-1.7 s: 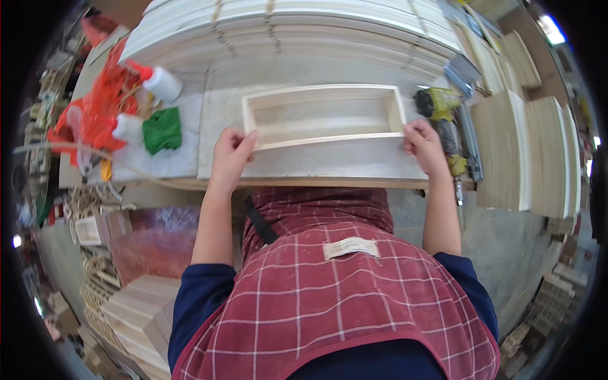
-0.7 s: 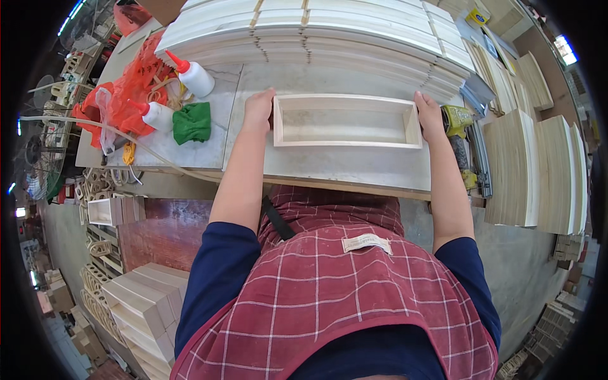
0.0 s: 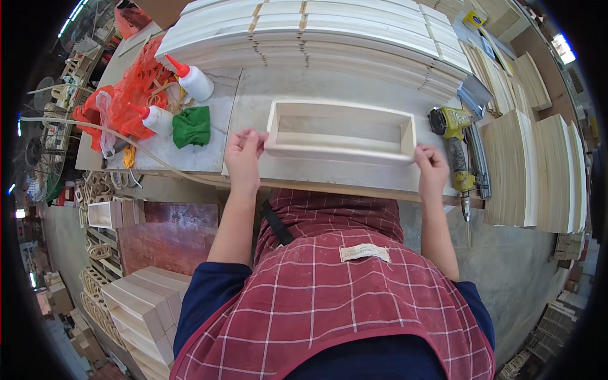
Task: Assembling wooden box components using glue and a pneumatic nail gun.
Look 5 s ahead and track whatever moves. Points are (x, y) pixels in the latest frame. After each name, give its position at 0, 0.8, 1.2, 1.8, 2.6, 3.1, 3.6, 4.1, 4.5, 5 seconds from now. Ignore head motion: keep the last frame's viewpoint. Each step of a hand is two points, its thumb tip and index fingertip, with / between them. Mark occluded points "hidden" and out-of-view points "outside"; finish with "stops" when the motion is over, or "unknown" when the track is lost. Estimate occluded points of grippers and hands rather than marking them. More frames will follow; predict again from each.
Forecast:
rectangular wooden box frame: (341, 131) (339, 135) (343, 133) (345, 134) (345, 134) (337, 131) (334, 133) (322, 133) stops
large white glue bottle with red nozzle: (194, 82) (194, 82) (194, 82) (195, 80) (346, 120) (368, 83) (366, 75) (330, 86) (316, 86) (311, 86)
left hand: (251, 132)/(252, 129) (263, 156)/(265, 148) (266, 153)/(268, 146) (201, 69)/(179, 71) (349, 157)/(306, 102) (302, 160)/(259, 125) (308, 165)/(273, 122) (302, 163)/(273, 123) stops
right hand: (419, 150)/(419, 156) (413, 124)/(406, 115) (416, 124)/(411, 115) (459, 128)/(452, 128) (395, 119)/(359, 112) (384, 91)/(386, 71) (395, 71)/(377, 61) (334, 91)/(362, 60) (313, 94)/(347, 59) (308, 93)/(342, 57)

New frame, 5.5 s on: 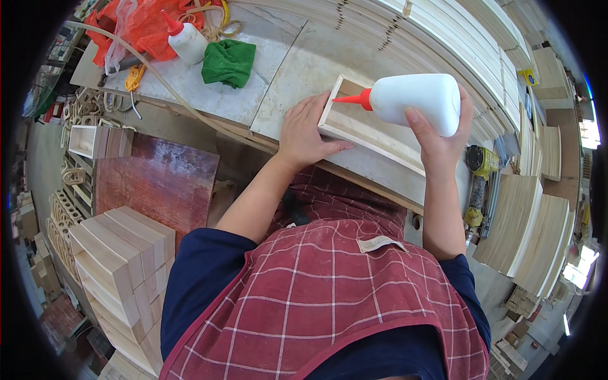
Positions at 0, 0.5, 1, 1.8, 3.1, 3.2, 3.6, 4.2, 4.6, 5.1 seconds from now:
large white glue bottle with red nozzle: (412, 102) (416, 99) (413, 99) hidden (487, 211) (490, 216) (505, 207) (423, 78) (430, 79) (470, 120)

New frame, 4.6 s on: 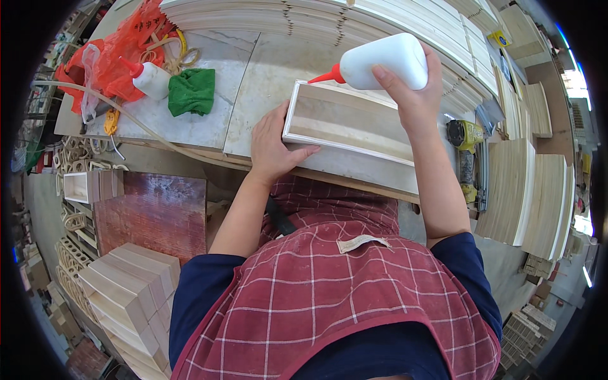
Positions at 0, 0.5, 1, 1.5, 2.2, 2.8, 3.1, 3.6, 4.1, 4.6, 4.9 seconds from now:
large white glue bottle with red nozzle: (381, 64) (435, 95) (474, 130) (488, 147) (485, 177) (500, 180) (483, 140) (335, 89) (185, 46) (196, 40) (196, 40)
left hand: (316, 149)/(290, 101) (311, 149)/(289, 104) (311, 147)/(288, 104) (308, 146)/(284, 104) (282, 147)/(272, 129) (273, 145)/(267, 140) (251, 128)/(243, 126) (362, 120)/(330, 61) (203, 48)/(175, 42) (178, 42)/(170, 45) (122, 63)/(130, 66)
right hand: (372, 69)/(406, 44) (436, 99)/(461, 82) (479, 131)/(499, 122) (494, 149)/(511, 144) (492, 181)/(511, 172) (518, 192)/(512, 175) (504, 153)/(484, 132) (372, 108)/(330, 127) (506, 176)/(503, 172) (512, 218)/(523, 214) (526, 220)/(530, 215)

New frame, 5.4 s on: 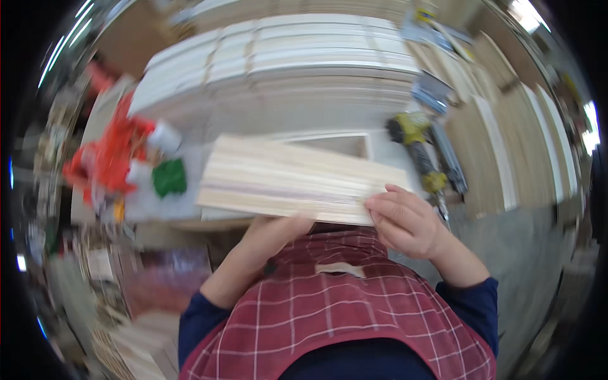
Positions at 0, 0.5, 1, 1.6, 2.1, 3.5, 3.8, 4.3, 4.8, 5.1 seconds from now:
thin wooden panel: (302, 180) (300, 144) (283, 166) (285, 164) (285, 163) (306, 161) stops
left hand: (304, 201)/(311, 177) (315, 217)/(318, 205) (250, 196)/(233, 188) (252, 191)/(238, 182) (252, 191)/(240, 183) (238, 157)/(233, 150) (238, 158)/(232, 150) (235, 164)/(230, 157) stops
right hand: (389, 222)/(387, 218) (372, 195)/(358, 139) (350, 186)/(325, 143) (352, 182)/(325, 141) (352, 182)/(326, 143) (367, 140)/(372, 144) (366, 137)/(372, 141) (364, 133)/(365, 131) stops

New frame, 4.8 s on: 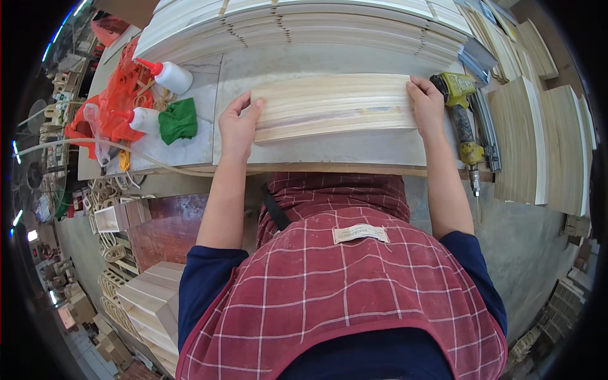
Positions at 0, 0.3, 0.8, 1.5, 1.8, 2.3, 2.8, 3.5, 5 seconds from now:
yellow-green pneumatic nail gun: (463, 112) (463, 112) (463, 112) (463, 112) (463, 112) (463, 112) (463, 112) (465, 107) (475, 109)
left hand: (262, 101)/(254, 93) (257, 102)/(250, 94) (366, 103)/(356, 71) (383, 125)/(383, 96) (382, 127)/(382, 99) (384, 126)/(381, 99) (387, 127)/(386, 99) (391, 129)/(389, 102) (392, 126)/(394, 100)
right hand: (409, 82)/(408, 79) (406, 82)/(406, 78) (403, 81)/(402, 78) (399, 114)/(404, 100) (398, 80)/(402, 86) (404, 85)/(405, 87) (411, 131)/(416, 124) (458, 119)/(472, 100) (474, 128)/(475, 128)

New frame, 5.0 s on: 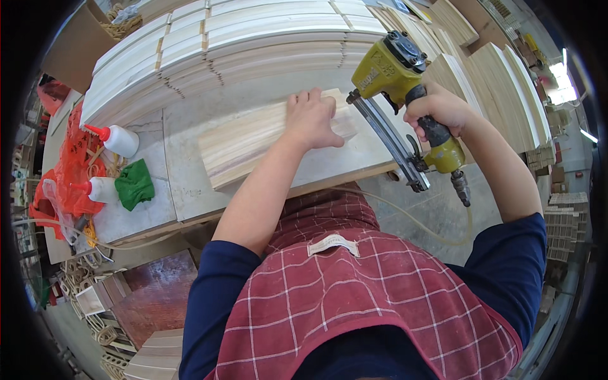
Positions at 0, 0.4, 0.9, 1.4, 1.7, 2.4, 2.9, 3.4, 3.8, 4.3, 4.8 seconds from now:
rectangular wooden box frame: (271, 157) (271, 157) (269, 156) (261, 149) (260, 149) hidden hidden hidden hidden hidden (259, 154)
thin wooden panel: (275, 135) (275, 135) (273, 132) (259, 127) (259, 126) (301, 112) (313, 117) (313, 117) (313, 117) (313, 117) (289, 129)
yellow-green pneumatic nail gun: (404, 100) (408, 133) (408, 131) (393, 123) (401, 123) (419, 123) (398, 128) (394, 98) (364, 80) (365, 79) (340, 144)
left hand: (333, 139)/(329, 115) (332, 139)/(327, 116) (326, 143)/(322, 120) (307, 154)/(311, 128) (307, 156)/(310, 129) (303, 141)/(297, 106) (322, 138)/(313, 104) (328, 138)/(315, 97) (329, 139)/(317, 101) (328, 141)/(316, 99) (267, 181)/(263, 127)
right hand: (407, 116)/(409, 116) (415, 153)/(414, 148) (413, 154)/(414, 151) (407, 150)/(399, 139) unknown

